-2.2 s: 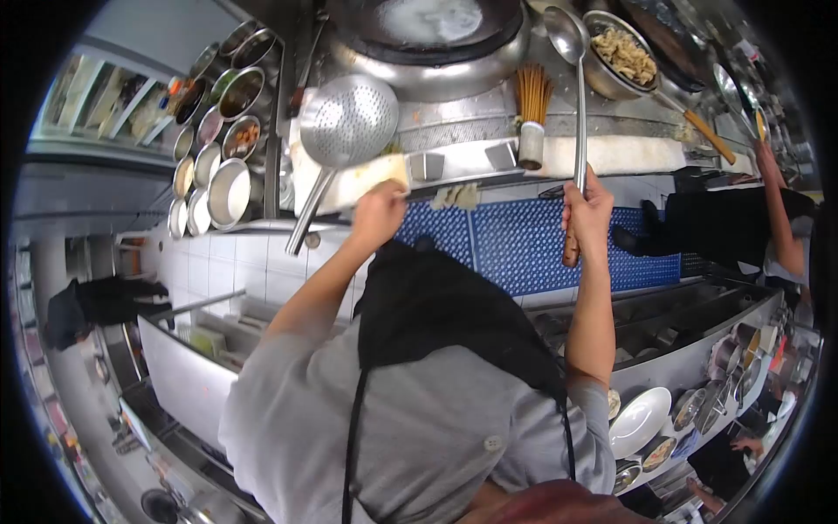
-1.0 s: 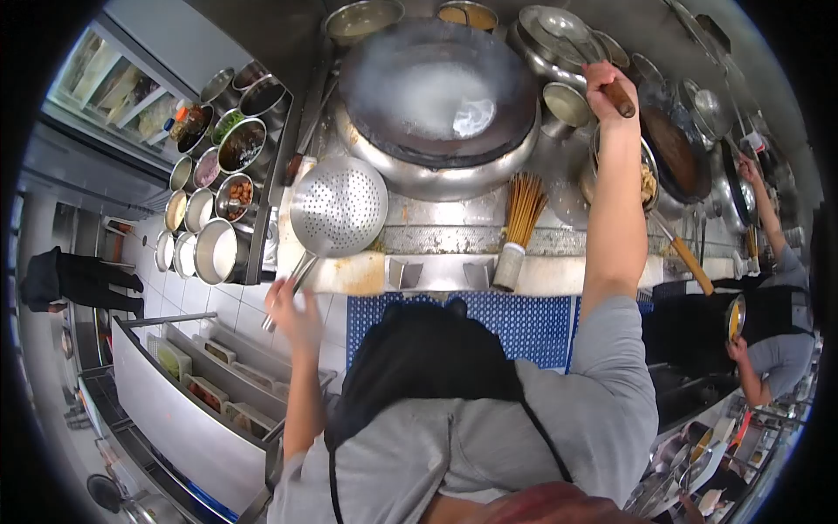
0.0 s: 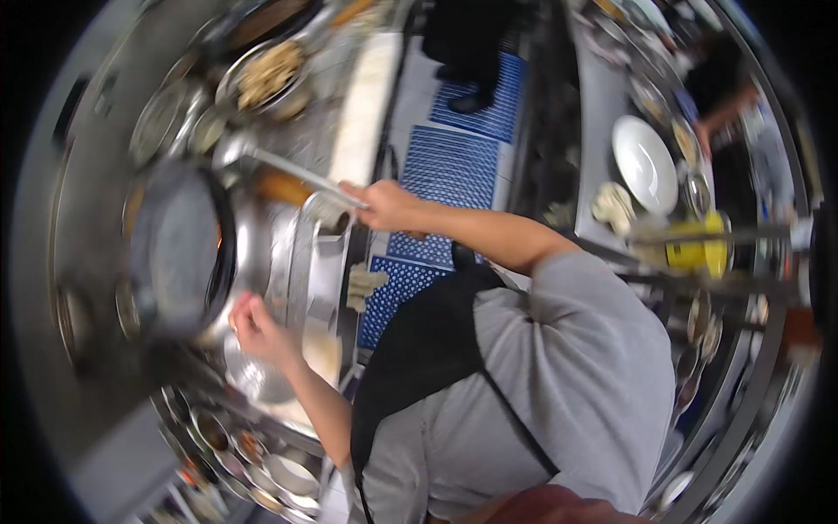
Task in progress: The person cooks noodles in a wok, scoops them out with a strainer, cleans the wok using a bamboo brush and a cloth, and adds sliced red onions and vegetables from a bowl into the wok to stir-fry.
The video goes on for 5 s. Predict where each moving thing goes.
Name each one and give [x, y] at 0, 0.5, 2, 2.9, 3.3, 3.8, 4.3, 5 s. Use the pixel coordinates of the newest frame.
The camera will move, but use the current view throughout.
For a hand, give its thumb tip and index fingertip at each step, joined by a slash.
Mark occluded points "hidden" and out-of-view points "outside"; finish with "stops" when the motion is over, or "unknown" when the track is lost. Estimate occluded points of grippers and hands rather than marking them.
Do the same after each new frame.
steel ladle with wooden handle: [309, 177] [351, 171] [346, 167] [342, 161] stops
bamboo wok brush: [301, 196] [301, 196] [301, 196] [297, 188] [297, 190] [178, 246] [176, 303] [191, 235]
cream cloth: [613, 207] [613, 207] [312, 322] [214, 304] [217, 299] [278, 379] [297, 410] [279, 393]
left hand: [254, 299]/[258, 301] [584, 189]/[602, 163] [288, 313]/[304, 300] [195, 298]/[204, 287] [200, 302]/[203, 292] [262, 381]/[265, 366] [287, 413]/[285, 395] [268, 394]/[268, 374]
right hand: [359, 212]/[342, 181] [428, 211]/[417, 189] [377, 200]/[378, 198] [319, 230]/[317, 194] [319, 211]/[313, 183] [186, 242]/[169, 236] [175, 310]/[170, 297] [183, 245]/[178, 234]

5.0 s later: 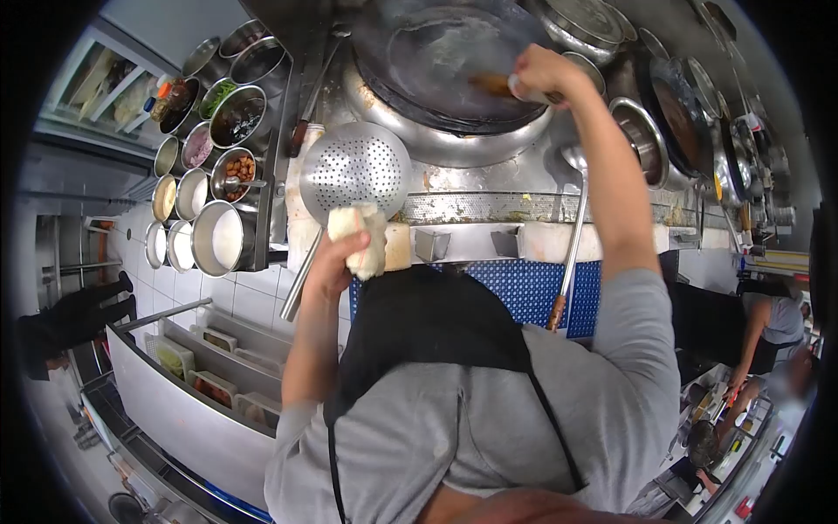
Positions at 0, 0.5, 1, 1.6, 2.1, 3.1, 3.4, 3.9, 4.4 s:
bamboo wok brush: [508, 86] [532, 91] [537, 58] [470, 18] [419, 14] [493, 21] [467, 51] [463, 81] [455, 30]
cream cloth: [359, 238] [384, 210] [488, 144] [486, 145] [407, 208] [349, 230] [334, 244] [443, 125] [449, 120]
left hand: [366, 236]/[374, 214] [407, 211]/[397, 184] [489, 158]/[483, 135] [485, 158]/[481, 135] [419, 215]/[411, 193] [367, 227]/[357, 210] [344, 234]/[339, 221] [441, 99]/[452, 111] [451, 107]/[450, 108]
right hand: [515, 91]/[519, 78] [547, 98]/[549, 85] [552, 79]/[549, 67] [480, 36]/[485, 28] [417, 39]/[432, 25] [506, 43]/[506, 29] [488, 72]/[489, 60] [493, 109]/[486, 94] [464, 49]/[466, 39]

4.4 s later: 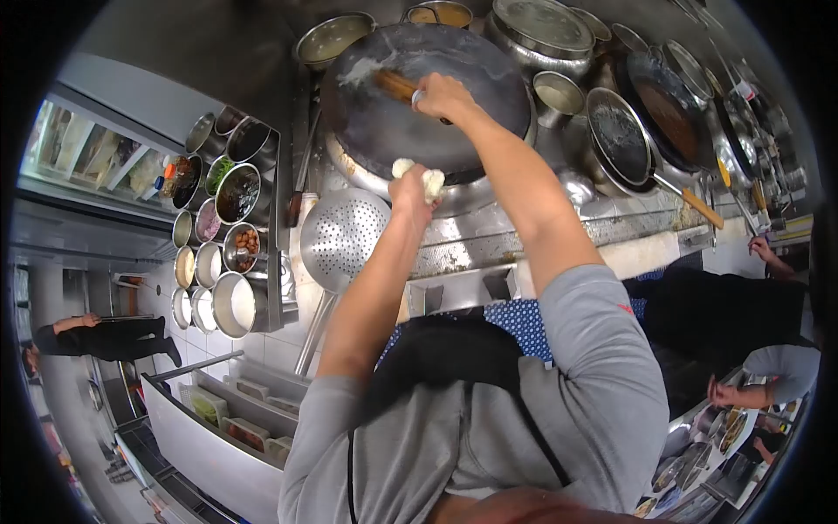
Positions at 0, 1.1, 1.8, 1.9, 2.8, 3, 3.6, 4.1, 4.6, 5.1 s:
bamboo wok brush: [405, 89] [424, 120] [399, 182] [419, 184] [502, 87] [429, 54] [403, 132] [405, 135] [414, 139] [551, 166]
cream cloth: [420, 178] [376, 126] [347, 237] [346, 237] [405, 177] [406, 177] [396, 189] [445, 204] stops
large black wok: [426, 102] [437, 75] [397, 96] [399, 97] [422, 105] stops
left hand: [420, 165]/[421, 165] [385, 112]/[376, 120] [353, 228]/[334, 212] [351, 229]/[338, 214] [409, 165]/[404, 167] [409, 166]/[404, 169] [401, 174]/[406, 179] [450, 220]/[443, 191] stops
right hand: [422, 104]/[425, 91] [445, 181]/[462, 152] [434, 257]/[448, 211] [458, 269]/[474, 220] [511, 96]/[517, 85] [425, 76]/[442, 60] [428, 149]/[430, 127] [433, 158]/[430, 131] [444, 158]/[439, 133] [535, 215]/[560, 199]

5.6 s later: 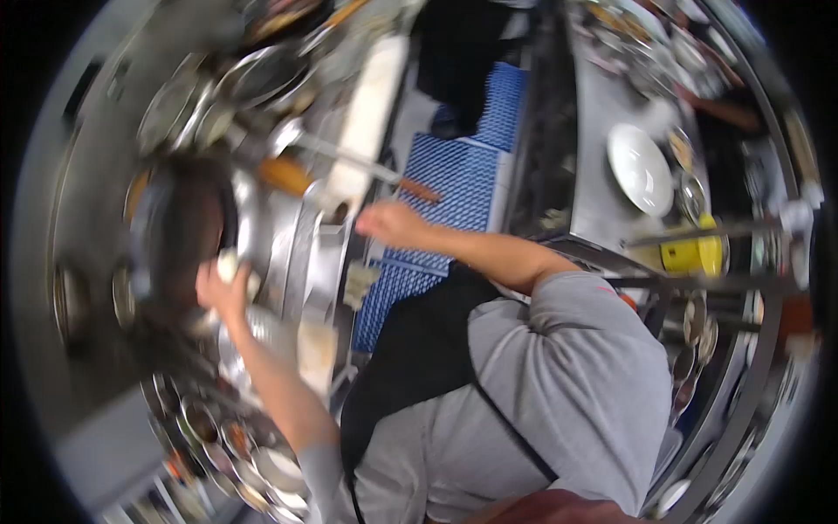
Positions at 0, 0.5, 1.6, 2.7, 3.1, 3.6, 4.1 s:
steel ladle with wooden handle: [354, 160] [354, 160] [354, 160] [58, 274] [56, 307] [63, 258] [160, 208]
cream cloth: [230, 269] [231, 271] [305, 268] [327, 277] stops
left hand: [245, 266]/[225, 261] [245, 255]/[222, 259] [322, 255]/[295, 273] [308, 307]/[269, 298] [278, 387]/[263, 383] [283, 362]/[270, 357] [215, 267]/[207, 266]
right hand: [363, 230]/[368, 226] [542, 198]/[547, 198] [421, 182]/[414, 167] [67, 293]/[68, 288] [59, 321]/[60, 318] [63, 264]/[68, 269] [201, 227]/[190, 206]

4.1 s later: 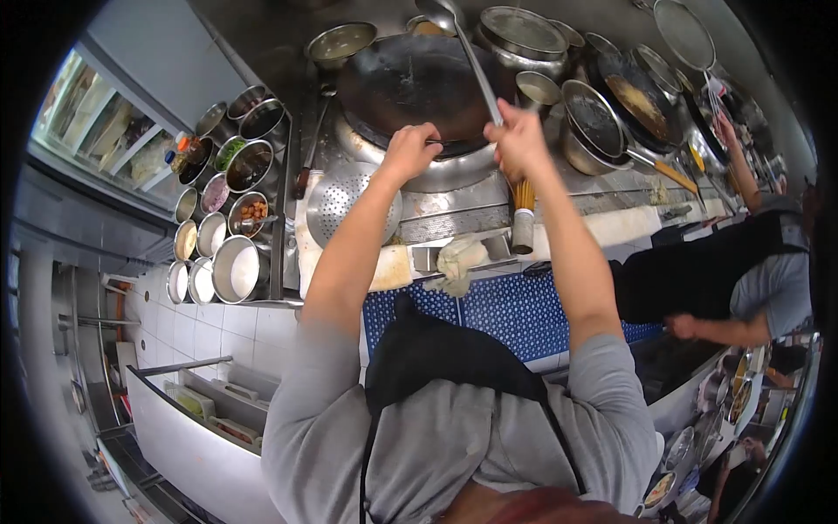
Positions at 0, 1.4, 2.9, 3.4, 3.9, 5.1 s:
steel ladle with wooden handle: [479, 76] [544, 219] [552, 222] stops
handful of sliced red onion: hidden hidden [229, 186] [216, 190] [204, 161] [427, 89]
left hand: [440, 148]/[437, 139] [518, 290]/[521, 279] [236, 191]/[237, 183] [216, 193]/[214, 185] [199, 159]/[202, 155] [404, 36]/[412, 24]
right hand: [486, 130]/[494, 109] [537, 377]/[539, 371] [469, 370]/[472, 368] [463, 335]/[466, 329] [462, 357]/[466, 352] [529, 367]/[531, 361]

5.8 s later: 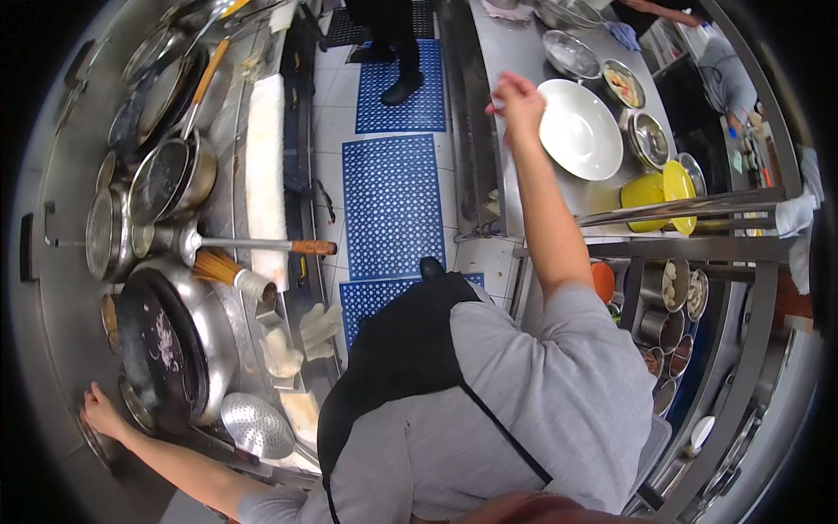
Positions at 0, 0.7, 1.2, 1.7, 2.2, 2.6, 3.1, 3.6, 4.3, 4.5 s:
cream cloth: [280, 354] [280, 354] [280, 354] [280, 354] [280, 354] [280, 354] [273, 355] [257, 357] [308, 313] [309, 349]
small steel bowl: [623, 85] [623, 85] [646, 75] [335, 49] [132, 306] [121, 357] [130, 343] [241, 235] [558, 51] hidden
chopped mixed vegetables: [622, 86] [635, 81] [646, 76] [345, 46] [143, 276] [159, 335] [169, 348] stops
left hand: [100, 384]/[77, 383] [154, 447]/[137, 455] [181, 367]/[180, 374] [178, 367]/[187, 373] [183, 362]/[191, 367] [178, 369]/[179, 372] [289, 352]/[259, 345] [241, 360]/[244, 336] [289, 309]/[301, 301] [288, 351]/[298, 337]
right hand: [500, 83]/[501, 75] [624, 77]/[618, 75] [640, 84]/[636, 85] [392, 70]/[377, 63] [144, 293]/[142, 289] [138, 349]/[132, 345] [140, 333]/[140, 329] [278, 217]/[277, 221] [533, 45]/[526, 45] [444, 71]/[437, 77]

